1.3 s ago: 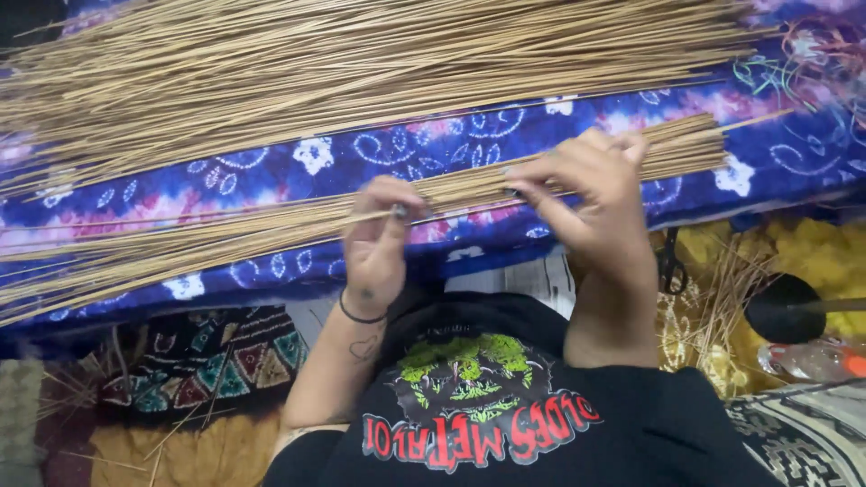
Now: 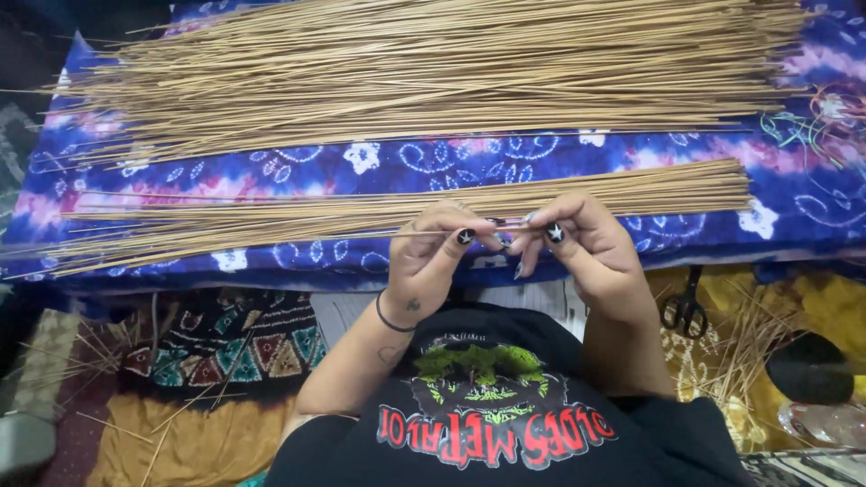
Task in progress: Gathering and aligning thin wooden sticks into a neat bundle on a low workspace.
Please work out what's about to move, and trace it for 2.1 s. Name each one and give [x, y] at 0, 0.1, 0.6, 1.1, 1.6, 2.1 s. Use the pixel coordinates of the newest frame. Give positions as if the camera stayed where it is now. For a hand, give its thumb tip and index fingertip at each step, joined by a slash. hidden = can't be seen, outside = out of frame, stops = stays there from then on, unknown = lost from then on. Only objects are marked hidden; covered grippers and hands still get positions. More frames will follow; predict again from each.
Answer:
single thin wooden stick: [277, 238] [266, 204] [312, 254] [307, 256] [339, 237] [316, 236]
left hand: [471, 231]/[493, 229] [461, 229]/[483, 226] [459, 229]/[480, 225] [467, 235]/[491, 229] [458, 229]/[468, 227] [457, 230]/[466, 221]
right hand: [552, 230]/[533, 220] [548, 245]/[529, 245] [623, 212]/[588, 207] [612, 223]/[583, 215] [616, 227]/[603, 217] [615, 220]/[608, 212]

